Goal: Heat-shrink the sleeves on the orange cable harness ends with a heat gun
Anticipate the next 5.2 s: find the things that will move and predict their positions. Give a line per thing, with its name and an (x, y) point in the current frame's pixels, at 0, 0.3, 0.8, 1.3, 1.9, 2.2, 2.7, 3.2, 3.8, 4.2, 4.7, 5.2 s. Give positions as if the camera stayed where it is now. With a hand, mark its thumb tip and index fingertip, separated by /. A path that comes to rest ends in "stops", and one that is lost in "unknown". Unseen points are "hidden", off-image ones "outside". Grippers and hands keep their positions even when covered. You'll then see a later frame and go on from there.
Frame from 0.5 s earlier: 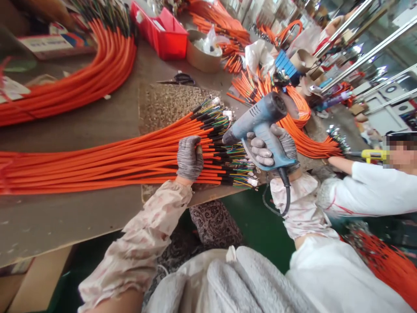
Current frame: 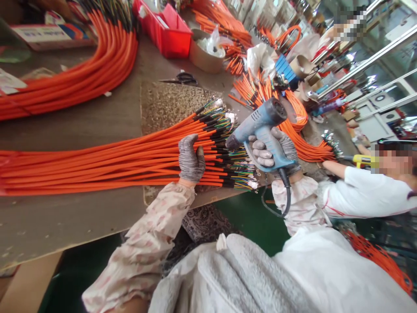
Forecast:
blue heat gun: (262, 124) (260, 125) (264, 128) (290, 133) (285, 138) (274, 139) (265, 133) (263, 134) (262, 140) (260, 143) (257, 149) (258, 148)
orange cable bundle: (121, 163) (111, 165) (116, 167) (121, 161) (123, 165) (124, 168) (109, 166) (112, 166) (108, 166) (106, 166) (103, 168) (102, 167)
left hand: (200, 147)/(197, 135) (200, 147)/(196, 134) (202, 146)/(196, 132) (229, 156)/(224, 150) (247, 175)/(248, 168) (213, 160)/(212, 155) (200, 148)/(197, 143) (199, 148)/(196, 142) (198, 148)/(196, 141) (198, 148)/(195, 139) (197, 147)/(194, 139) (193, 146)/(191, 145)
right hand: (273, 128)/(253, 135) (272, 125)/(252, 133) (274, 132)/(255, 139) (301, 139)/(279, 141) (297, 144)/(275, 147) (283, 144)/(263, 148) (275, 137)/(254, 140) (272, 142)/(258, 135) (273, 148)/(257, 146) (269, 152)/(252, 149) (262, 161)/(252, 153) (264, 159)/(250, 153)

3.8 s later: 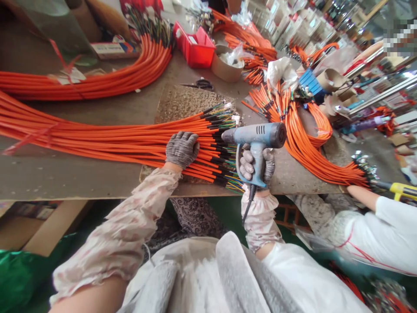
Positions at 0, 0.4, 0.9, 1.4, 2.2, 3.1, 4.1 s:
blue heat gun: (255, 140) (252, 142) (249, 148) (251, 147) (251, 147) (242, 145) (247, 141)
left hand: (198, 143)/(198, 137) (197, 142)/(197, 135) (196, 141)/(196, 134) (194, 140)/(192, 139) (193, 143)/(191, 145) stops
right hand: (266, 150)/(251, 146) (261, 152)/(244, 148) (252, 160)/(244, 152) (255, 159)/(243, 153) (257, 160)/(242, 153) (253, 157)/(237, 151) (257, 152)/(241, 145)

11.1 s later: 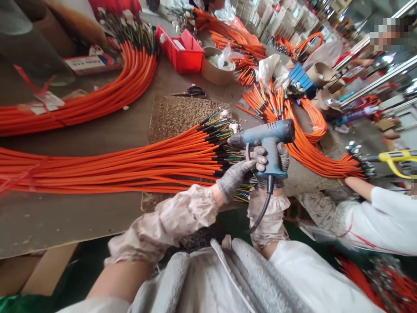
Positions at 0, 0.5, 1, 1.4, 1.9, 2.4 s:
blue heat gun: hidden (269, 149) (268, 149) (269, 152) (274, 153) (279, 151)
orange cable bundle: (117, 171) (107, 171) (98, 173) (97, 174) (100, 174) (106, 174)
left hand: (257, 159)/(257, 164) (206, 152)/(203, 148) (203, 142)/(202, 142) (204, 141)/(204, 141) (208, 146)/(208, 145) (210, 150)/(208, 147)

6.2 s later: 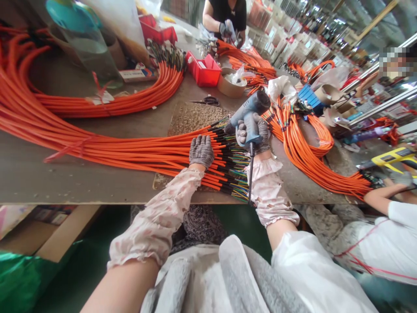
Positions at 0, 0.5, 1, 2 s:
left hand: (210, 147)/(207, 136) (210, 147)/(208, 136) (210, 146)/(208, 136) (253, 200)/(253, 185)
right hand: (253, 114)/(239, 120) (253, 105)/(242, 113) (249, 109)/(242, 108) unknown

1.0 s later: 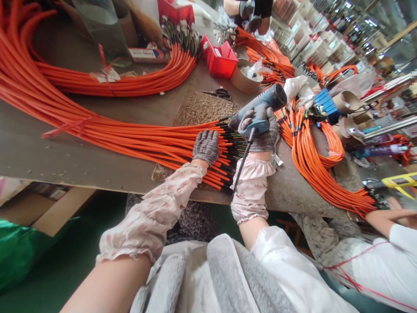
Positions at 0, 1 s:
left hand: (216, 143)/(216, 132) (256, 208)/(257, 191)

